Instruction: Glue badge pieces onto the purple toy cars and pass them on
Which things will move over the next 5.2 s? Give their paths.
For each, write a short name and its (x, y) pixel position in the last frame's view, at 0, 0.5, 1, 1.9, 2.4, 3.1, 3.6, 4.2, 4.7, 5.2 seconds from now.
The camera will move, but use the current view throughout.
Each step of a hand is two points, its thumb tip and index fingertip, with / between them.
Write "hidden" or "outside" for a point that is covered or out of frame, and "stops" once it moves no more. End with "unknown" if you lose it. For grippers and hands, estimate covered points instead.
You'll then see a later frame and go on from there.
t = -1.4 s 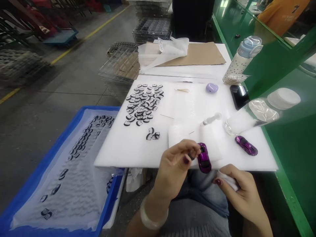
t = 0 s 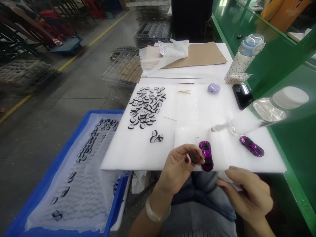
purple toy car: (206, 155) (206, 155) (206, 155) (206, 155) (207, 155) (207, 154) (207, 154) (206, 154) (207, 154) (258, 153)
white wiping cloth: (228, 178) (207, 167) (226, 161) (238, 162) (227, 162) (224, 162) (213, 160) (237, 147) (231, 138) (231, 138)
small black-edged badge piece: (196, 157) (197, 158) (200, 158) (191, 161) (206, 160) (206, 160) (206, 160) (206, 161) (207, 160) hidden
left hand: (191, 154)/(199, 153) (197, 160)/(200, 154) (201, 162)/(203, 155) (192, 160)/(198, 154) (204, 164)/(207, 157) (202, 159)/(206, 150) (202, 166)/(207, 150) (209, 170)/(207, 160) (209, 177)/(205, 163) (196, 161)/(201, 162)
right hand: (219, 177)/(220, 180) (211, 169)/(204, 166) (226, 166)/(221, 163) (225, 160)/(228, 161) (218, 158)/(216, 157) (214, 161)/(214, 161) (214, 165)/(211, 160) (234, 145)/(234, 140) (239, 151)/(238, 147) (257, 163)/(277, 155)

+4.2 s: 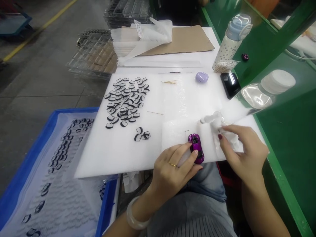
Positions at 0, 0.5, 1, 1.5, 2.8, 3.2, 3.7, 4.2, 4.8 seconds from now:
purple toy car: (196, 148) (197, 147) (248, 141) outside stops
purple toy car: (241, 133) (241, 133) (241, 133) (242, 134) (192, 159) stops
white wiping cloth: (227, 137) (221, 129) stops
clear glue syringe: (210, 118) (210, 118) (210, 118) (210, 118) (210, 118) (211, 116) (234, 166) (257, 159) (239, 153)
left hand: (200, 162)/(198, 153) (201, 170)/(196, 156) (187, 155)/(192, 155) (186, 155)/(191, 155) (191, 172)/(198, 153) (192, 170)/(198, 150) (195, 168)/(197, 147) (197, 167)/(197, 147) (198, 167)/(197, 147)
right hand: (224, 134)/(224, 129) (229, 140)/(228, 137) (246, 150)/(264, 140) (244, 141)/(253, 128) (223, 138)/(219, 138) (208, 126)/(209, 118) (247, 185)/(230, 184) (286, 173)/(246, 177) (286, 151)/(239, 165)

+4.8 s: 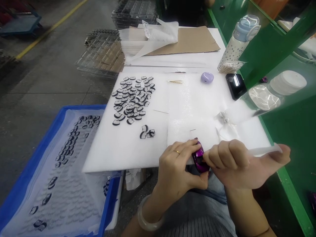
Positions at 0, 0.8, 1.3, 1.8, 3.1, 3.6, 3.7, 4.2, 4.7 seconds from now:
purple toy car: (200, 158) (201, 158) (201, 157) (202, 156) (202, 157) (202, 156) (201, 159) (197, 146) (197, 144)
white wiping cloth: (227, 128) (227, 128) (227, 128) (227, 128) (227, 128) (225, 125) (224, 125) (223, 123) (262, 170)
clear glue syringe: (247, 153) (225, 167) (255, 164) hidden (258, 182) (243, 114) (214, 120) (214, 114) (214, 114)
left hand: (202, 167)/(203, 147) (204, 166)/(203, 147) (205, 166)/(202, 147) (207, 166)/(202, 147) (205, 165)/(203, 148) (203, 165)/(203, 149) (201, 166)/(203, 149) (202, 157)/(202, 144) (223, 169)/(237, 152)
right hand: (297, 152)/(246, 165) (276, 174)/(224, 174) outside/(252, 178) unknown

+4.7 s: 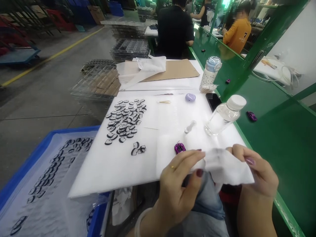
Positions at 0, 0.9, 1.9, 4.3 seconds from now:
purple toy car: (251, 117) (251, 117) (251, 117) (238, 147)
white wiping cloth: (227, 167) (213, 178) (201, 187) (214, 175)
left hand: (197, 170)/(204, 154) (214, 179)/(211, 184) (202, 189)/(202, 195) (217, 161)/(203, 166)
right hand: (247, 157)/(247, 170) (218, 173)/(213, 175) (225, 191)/(214, 187) (245, 149)/(241, 140)

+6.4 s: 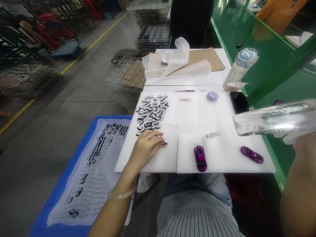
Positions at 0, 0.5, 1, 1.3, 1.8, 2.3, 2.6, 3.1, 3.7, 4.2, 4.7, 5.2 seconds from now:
white wiping cloth: hidden (277, 131) (247, 156) (230, 170) (207, 171) (207, 170) (213, 172) (215, 164) (214, 167) (207, 164) (208, 163) (234, 156)
small black-edged badge piece: (163, 144) (189, 160) (193, 165) (196, 169) (199, 173) (200, 173) (201, 172) (202, 164) stops
left hand: (164, 142)/(166, 144) (190, 160)/(192, 159) (196, 168)/(197, 161) (196, 170)/(199, 163) (197, 175)/(199, 166) (200, 174)/(200, 167) (198, 174)/(200, 167) (202, 167)/(205, 162) (197, 162)/(201, 156) (201, 168)/(201, 156) (202, 169)/(200, 154) (202, 170)/(200, 156)

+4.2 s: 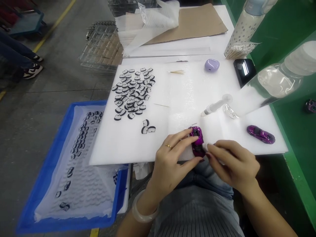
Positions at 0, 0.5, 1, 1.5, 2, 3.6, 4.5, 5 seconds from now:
purple toy car: (261, 134) (261, 134) (261, 134) (261, 134) (261, 134) (202, 148) (202, 148) (204, 147)
white wiping cloth: (206, 148) (207, 147) (243, 136) (238, 126) stops
clear glue syringe: (216, 106) (216, 106) (216, 106) (216, 106) (216, 106) (306, 170) (257, 171) (256, 191)
left hand: (199, 153)/(198, 138) (200, 154)/(198, 136) (201, 156)/(198, 139) (198, 183)/(190, 136) (187, 150)/(195, 149) (202, 162)/(201, 141) (201, 161)/(200, 141) (204, 160)/(201, 141)
right hand: (209, 150)/(205, 148) (212, 150)/(207, 147) (238, 138)/(233, 133) (198, 146)/(203, 129) outside unknown

